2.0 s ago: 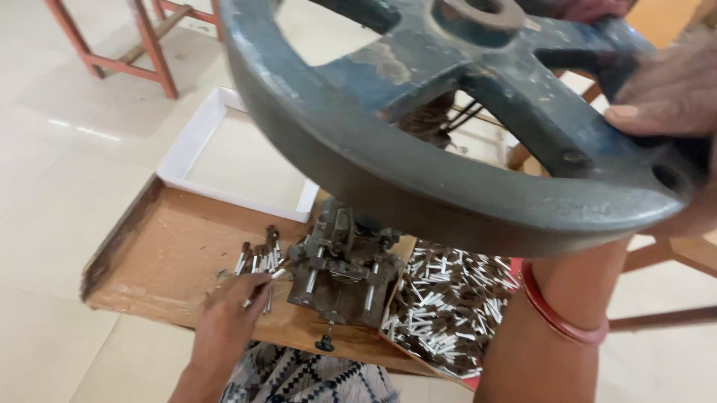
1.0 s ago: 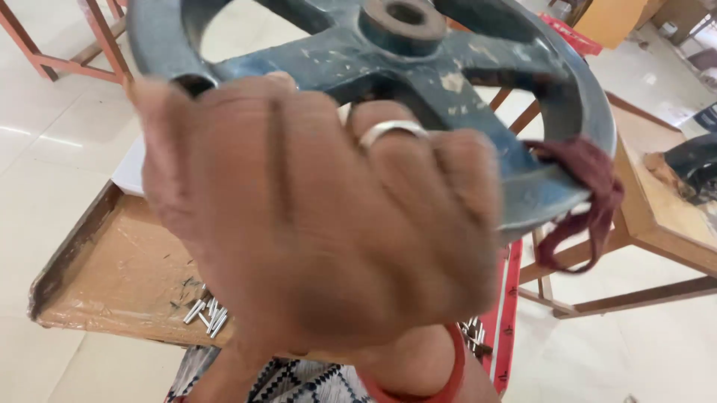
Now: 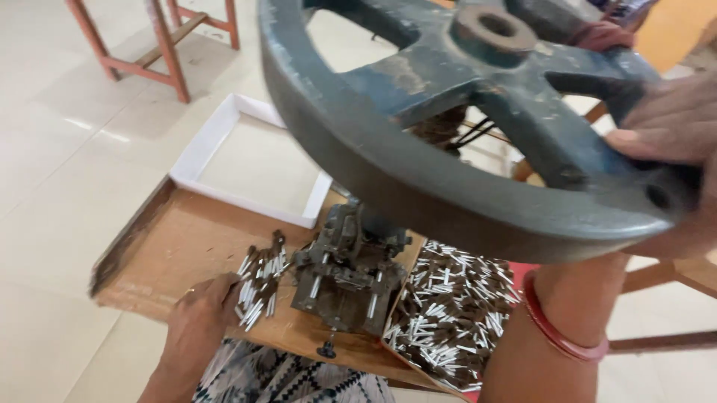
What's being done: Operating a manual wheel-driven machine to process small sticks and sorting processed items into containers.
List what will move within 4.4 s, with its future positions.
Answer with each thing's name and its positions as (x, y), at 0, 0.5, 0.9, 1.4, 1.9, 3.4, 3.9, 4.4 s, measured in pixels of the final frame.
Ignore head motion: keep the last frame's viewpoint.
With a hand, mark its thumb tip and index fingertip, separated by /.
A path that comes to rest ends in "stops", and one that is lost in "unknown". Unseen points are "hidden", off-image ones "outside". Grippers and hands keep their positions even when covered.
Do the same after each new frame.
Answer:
large blue metal flywheel: (474, 61) (466, 60) (485, 59) (425, 56) (473, 46) (465, 59) (467, 51) (458, 61)
small silver stick with brown bristles: (240, 280) (348, 270) (351, 270) hidden hidden hidden hidden hidden
small silver stick with brown bristles: hidden hidden hidden hidden hidden hidden (237, 256) (343, 269)
left hand: (241, 292)/(237, 288) (357, 291)/(339, 265) (348, 299)/(345, 270) (366, 306)/(386, 287) (220, 285)/(214, 281) (393, 310)/(410, 294) (229, 269)/(226, 264) (334, 284)/(332, 273)

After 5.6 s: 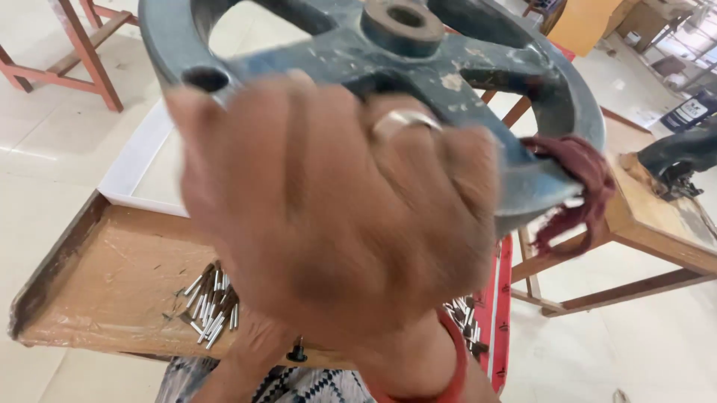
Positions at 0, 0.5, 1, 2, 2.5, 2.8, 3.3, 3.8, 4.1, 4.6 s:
large blue metal flywheel: (397, 60) (379, 48) (398, 48) (353, 59) (397, 40) (391, 43) (376, 52) (375, 50) (374, 53) (357, 40)
small silver stick with brown bristles: hidden hidden hidden hidden hidden (190, 290) (308, 280) (314, 280) (316, 278) hidden
left hand: (311, 301)/(312, 280) (355, 318)/(370, 291) (189, 292)/(183, 286) (319, 301)/(311, 278) (349, 311)/(352, 300) (184, 304)/(179, 303) (307, 289)/(297, 287) (316, 329)/(304, 280) (319, 317)/(308, 279) (316, 293)/(338, 276)
right hand: (591, 188)/(486, 177) (579, 98)/(516, 114) (572, 101)/(554, 70) (414, 84)/(357, 98) (547, 124)/(524, 111) unknown

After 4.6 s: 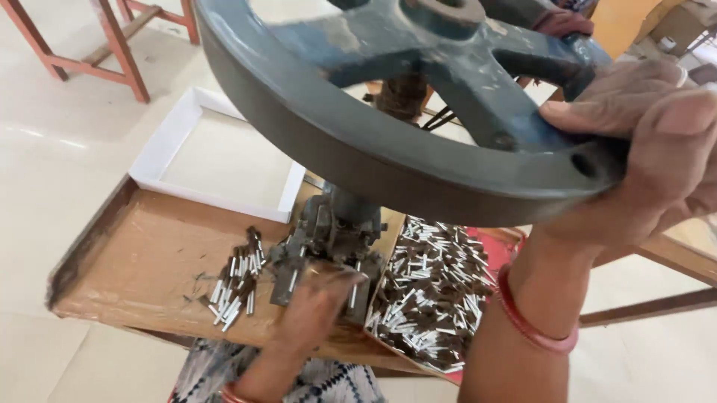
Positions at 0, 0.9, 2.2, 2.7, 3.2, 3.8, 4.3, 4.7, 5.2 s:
large blue metal flywheel: (431, 45) (435, 63) (456, 67) (468, 74) (437, 74) (435, 74) (452, 80) (461, 89) (429, 71)
small silver stick with brown bristles: hidden (206, 272) (342, 277) hidden hidden hidden hidden hidden hidden
small silver stick with brown bristles: hidden hidden hidden hidden hidden (282, 282) (339, 277) (344, 281) hidden
left hand: (340, 289)/(362, 275) (199, 299)/(202, 266) (339, 324)/(334, 278) (342, 303)/(342, 279) (358, 313)/(348, 311) (268, 294)/(265, 285) (338, 313)/(328, 273) (338, 303)/(336, 282) (377, 309)/(390, 289)
right hand: (528, 149)/(494, 148) (608, 138)/(531, 142) outside/(619, 146) (451, 152)/(443, 137) (645, 167)/(583, 141) (696, 141)/(596, 146) (690, 160)/(595, 146) (585, 154)/(518, 172) (664, 110)/(594, 115)

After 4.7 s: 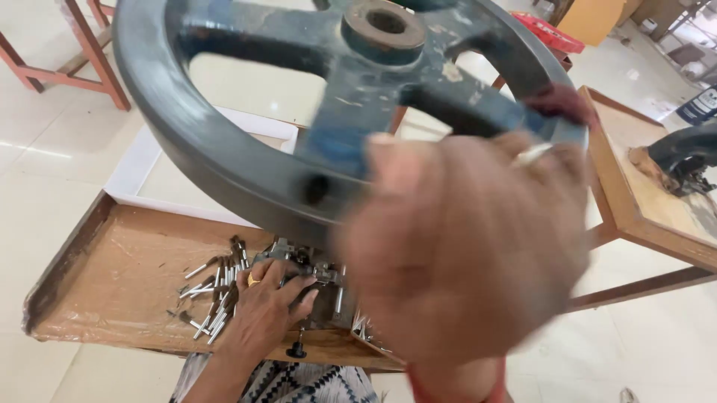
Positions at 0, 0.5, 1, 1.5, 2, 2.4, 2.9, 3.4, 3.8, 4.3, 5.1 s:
large blue metal flywheel: (379, 69) (362, 52) (399, 64) (377, 51) (386, 56) (347, 68) (360, 59) (368, 52) (374, 48) (379, 56) (396, 62)
small silver stick with brown bristles: hidden hidden (198, 268) (312, 268) (317, 270) hidden hidden hidden hidden hidden hidden
left hand: (314, 299)/(311, 277) (353, 301)/(365, 281) (187, 279)/(183, 276) (313, 286)/(300, 268) (315, 302)/(310, 270) (309, 296)/(314, 275) (348, 309)/(344, 298) (207, 292)/(210, 282) (316, 283)/(297, 267) (316, 302)/(312, 272) (257, 297)/(272, 287)
right hand: (508, 132)/(450, 155) (595, 80)/(534, 90) (564, 187)/(533, 111) (647, 95)/(547, 114) (582, 129)/(504, 161) (457, 194)/(407, 162) unknown

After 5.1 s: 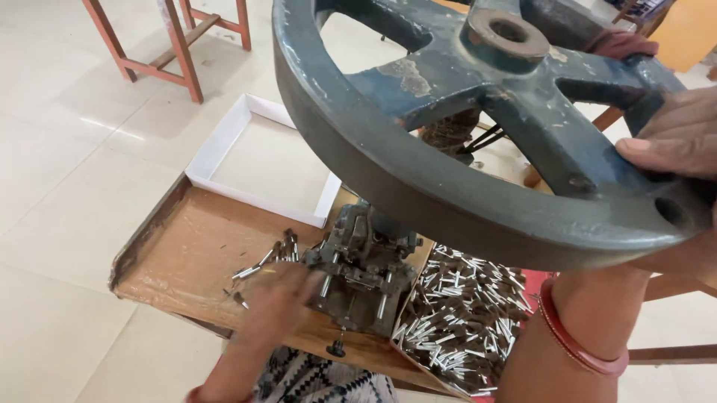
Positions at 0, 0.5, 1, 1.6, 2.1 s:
large blue metal flywheel: (495, 74) (485, 68) (501, 69) (541, 88) (500, 77)
small silver stick with brown bristles: hidden (325, 271) (374, 271) hidden hidden
left hand: (308, 287)/(323, 279) (314, 281)/(313, 274) (372, 313)/(364, 269) (373, 295)/(368, 272) (309, 285)/(302, 278)
right hand: (613, 179)/(640, 129) outside/(660, 142) outside/(670, 147) (706, 211)/(600, 184) outside/(661, 160)

